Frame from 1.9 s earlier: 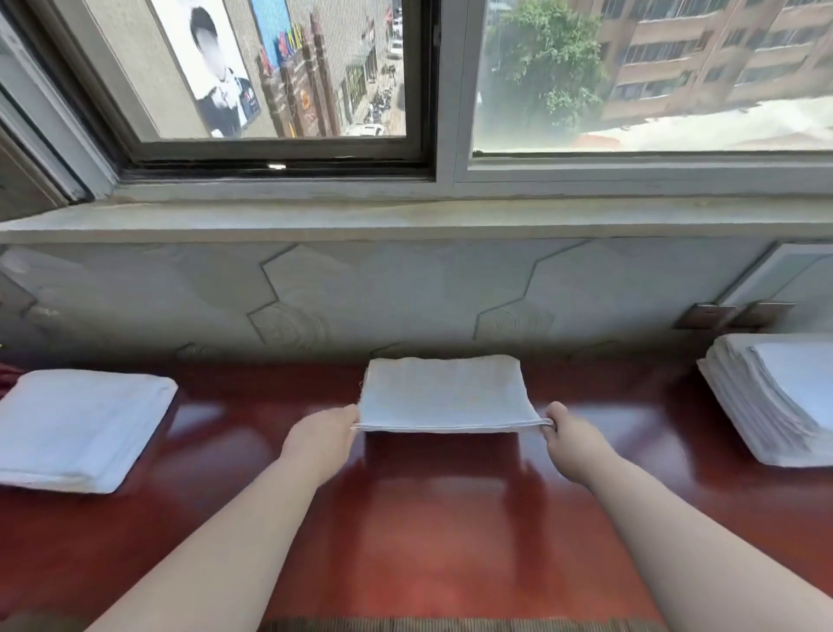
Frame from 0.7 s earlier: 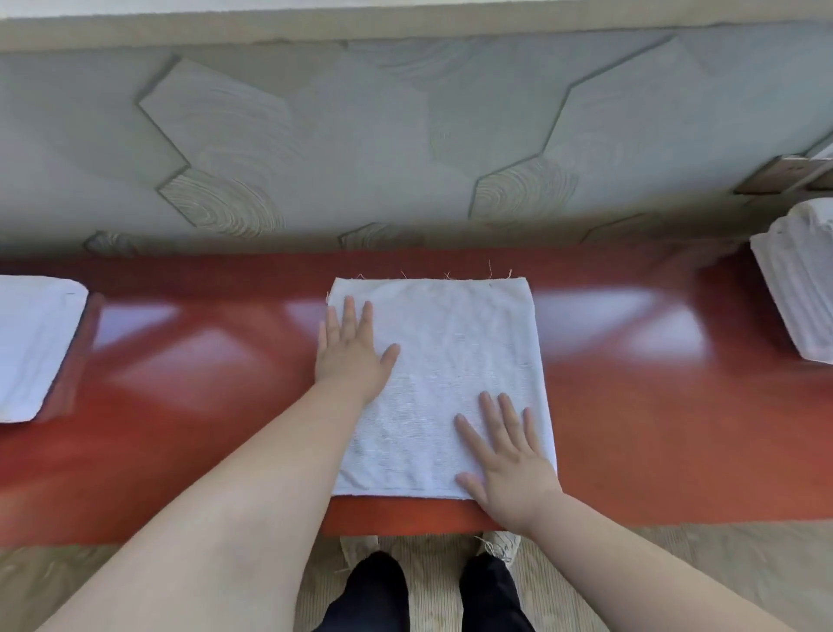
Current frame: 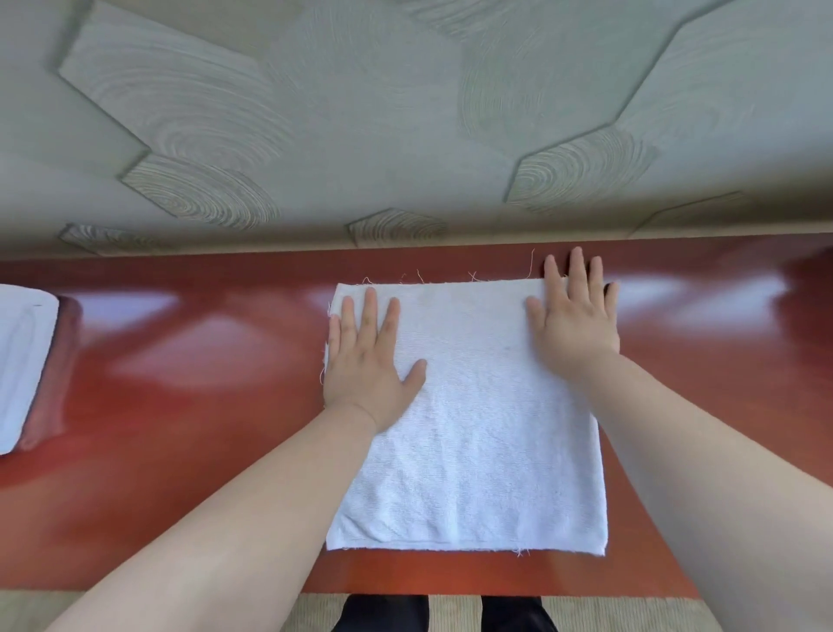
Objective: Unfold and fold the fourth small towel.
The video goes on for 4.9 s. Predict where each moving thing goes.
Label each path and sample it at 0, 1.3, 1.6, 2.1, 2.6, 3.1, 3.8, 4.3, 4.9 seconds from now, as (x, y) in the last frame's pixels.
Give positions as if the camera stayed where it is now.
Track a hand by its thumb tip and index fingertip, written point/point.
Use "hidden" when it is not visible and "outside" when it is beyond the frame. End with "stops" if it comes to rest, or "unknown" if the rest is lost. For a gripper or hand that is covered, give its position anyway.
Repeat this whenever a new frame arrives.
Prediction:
small white towel with frayed edge: (469, 414) (457, 401) (458, 426) (459, 427) (460, 423) (467, 427) outside outside outside
left hand: (419, 357)/(387, 301) (308, 355)/(323, 357) (310, 476)/(319, 468) (299, 526)/(319, 524) (357, 396)/(320, 391) (346, 404)/(332, 400) (685, 461)/(684, 468) outside outside
right hand: (534, 295)/(555, 262) (633, 361)/(619, 352) (616, 443)/(611, 466) (596, 513)/(610, 490) (573, 412)/(589, 435) (596, 426)/(598, 417) outside outside outside

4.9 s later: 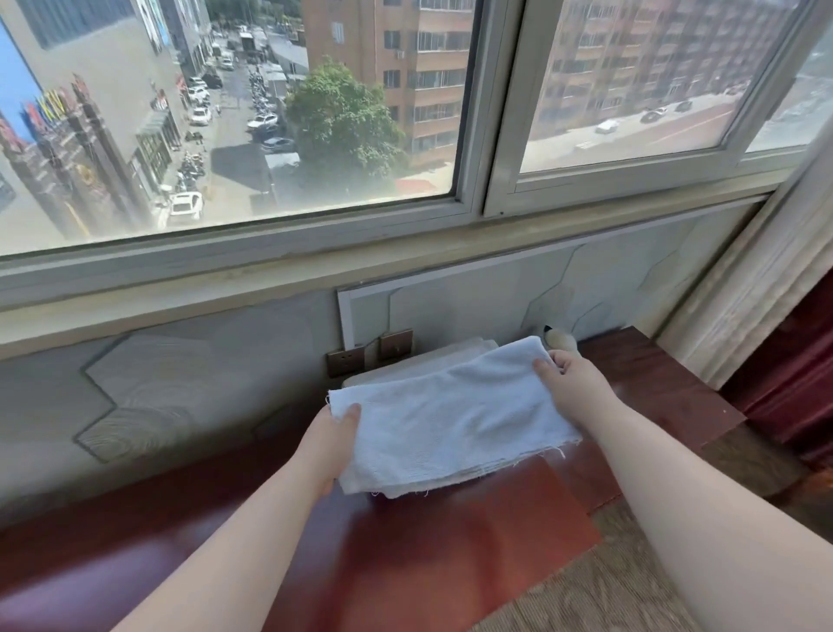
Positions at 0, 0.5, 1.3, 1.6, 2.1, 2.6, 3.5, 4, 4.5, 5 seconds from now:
small white towel with frayed edge: (452, 420) (447, 382) (446, 389) (444, 392) stops
thick stack of folded white towels: (436, 361) (436, 361) (436, 361) (436, 361) (436, 361) (436, 361) (436, 361) (455, 483) stops
left hand: (353, 403)/(363, 410) (361, 381)/(373, 383) (381, 406)/(345, 387) (427, 410)/(397, 377) (395, 424)/(374, 393) (405, 430)/(375, 398) (393, 425)/(354, 398) (402, 418)/(376, 423) (402, 426)/(386, 427) (404, 426)/(381, 420)
right hand: (537, 361)/(533, 377) (517, 330)/(524, 347) (498, 362)/(506, 346) (477, 386)/(468, 355) (499, 378)/(486, 359) (498, 388)/(493, 353) (499, 376)/(499, 350) (494, 382)/(492, 367) (494, 380)/(490, 376) (497, 385)/(489, 390)

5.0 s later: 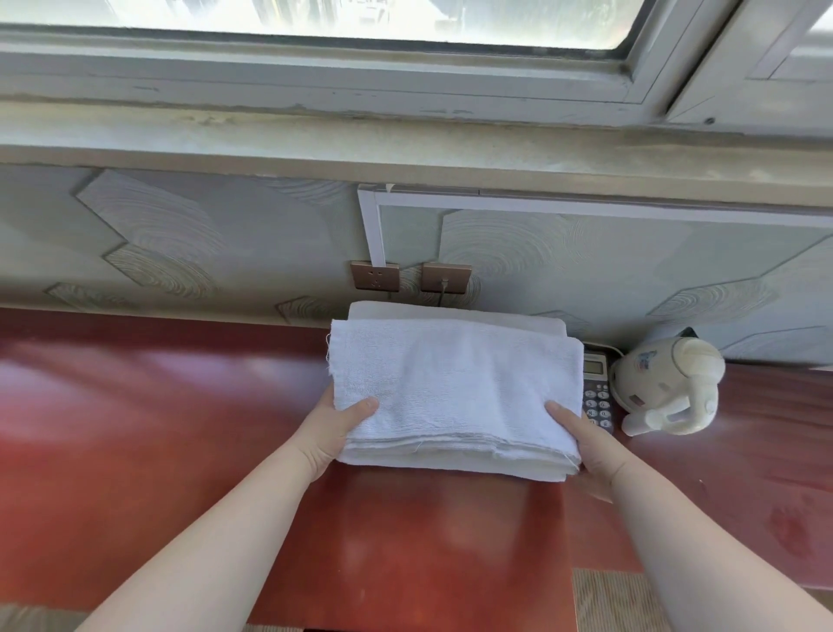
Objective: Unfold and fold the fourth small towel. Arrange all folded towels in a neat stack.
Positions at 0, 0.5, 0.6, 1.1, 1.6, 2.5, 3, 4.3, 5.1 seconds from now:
small white towel with frayed edge: (456, 383) (418, 395) (399, 396) (100, 484) outside outside outside outside outside
thick stack of folded white towels: (453, 457) (422, 489) (408, 497) outside outside outside outside outside outside
left hand: (382, 403)/(370, 375) (336, 428)/(318, 386) (310, 438)/(292, 390) outside outside outside outside outside outside
right hand: (537, 410)/(534, 397) (513, 428)/(528, 366) (500, 425)/(514, 357) (259, 472)/(264, 383) outside outside outside outside outside

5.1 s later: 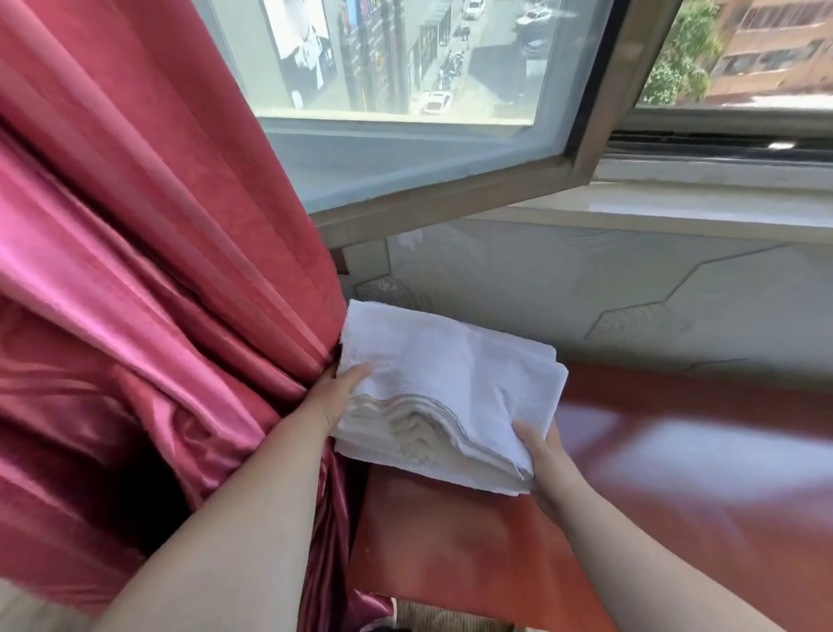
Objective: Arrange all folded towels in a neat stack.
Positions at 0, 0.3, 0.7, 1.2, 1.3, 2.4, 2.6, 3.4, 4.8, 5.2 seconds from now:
small white towel with frayed edge: (450, 371) (452, 376) (475, 385) (536, 394) stops
thick stack of folded white towels: (432, 440) (438, 441) (463, 450) (526, 460) (523, 455) (518, 461) stops
left hand: (372, 366)/(368, 360) (374, 369)/(372, 379) (397, 380)/(400, 394) (451, 395)/(440, 381) (443, 389)/(434, 371) (529, 397)/(524, 349) (527, 405)/(515, 353) (440, 450)/(413, 396) (419, 455)/(421, 448) (409, 453)/(416, 441)
right hand: (509, 423)/(518, 398) (517, 420)/(521, 396) (549, 425)/(545, 404) (616, 424)/(602, 416) (613, 413)/(601, 398) (547, 401)/(552, 355) (548, 403)/(554, 357) (618, 464)/(634, 419) (626, 486)/(634, 472) (631, 477)/(633, 473)

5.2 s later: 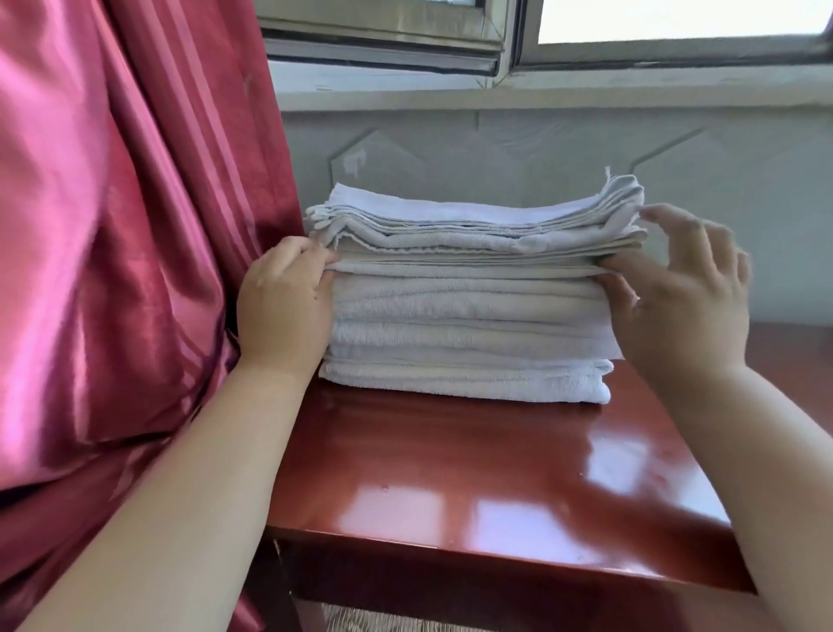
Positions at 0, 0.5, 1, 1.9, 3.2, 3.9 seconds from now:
left hand: (318, 276)/(330, 260) (358, 271)/(352, 263) (328, 278)/(315, 254) (380, 318)/(360, 288) (486, 287)/(472, 233) (431, 346)/(441, 332)
right hand: (614, 273)/(616, 275) (513, 285)/(512, 285) (519, 308)/(516, 283) (520, 314)/(518, 293) (625, 269)/(632, 253) (590, 370)/(611, 352)

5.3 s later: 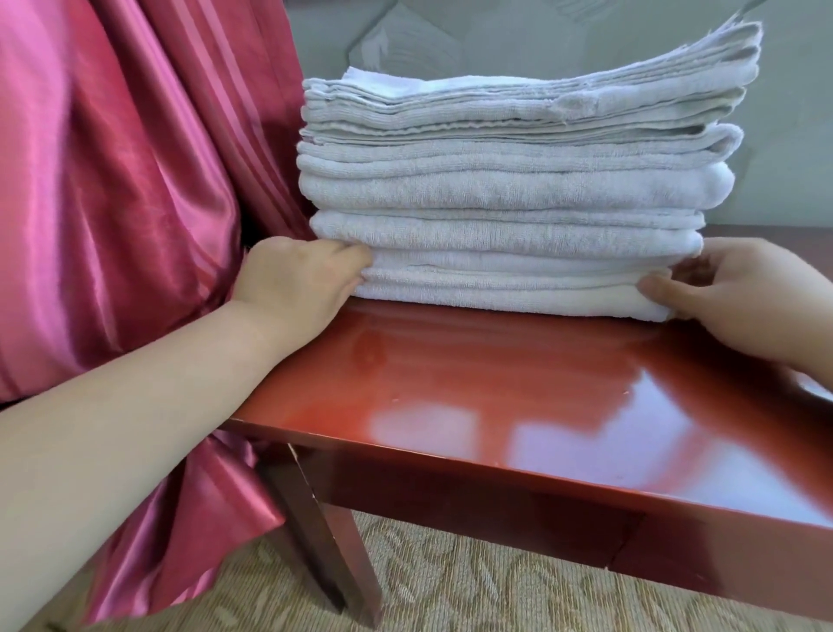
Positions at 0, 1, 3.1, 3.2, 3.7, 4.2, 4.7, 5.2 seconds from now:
small white towel with frayed edge: (527, 83) (527, 83) (527, 83) (527, 83) (527, 83) (527, 83) (509, 79) (495, 76)
thick stack of folded white towels: (514, 182) (514, 206) (515, 188) (514, 191) (518, 191) (517, 201) (488, 197) (496, 199)
low stack of folded white towels: (510, 287) (500, 332) (525, 310) (525, 311) (539, 306) (496, 320) (469, 303) (489, 303)
left hand: (352, 274)/(354, 263) (486, 264)/(463, 273) (602, 310)/(582, 314) (604, 315)/(588, 313) (620, 347)/(621, 323) (587, 342)/(550, 341) (351, 253)/(308, 242) (379, 257)/(339, 217)
right hand: (638, 280)/(643, 279) (709, 203)/(722, 219) (693, 195)/(692, 216) (686, 201)/(694, 227) (673, 243)/(696, 254) (681, 235)/(691, 256) (675, 267)/(633, 243) (579, 280)/(587, 235)

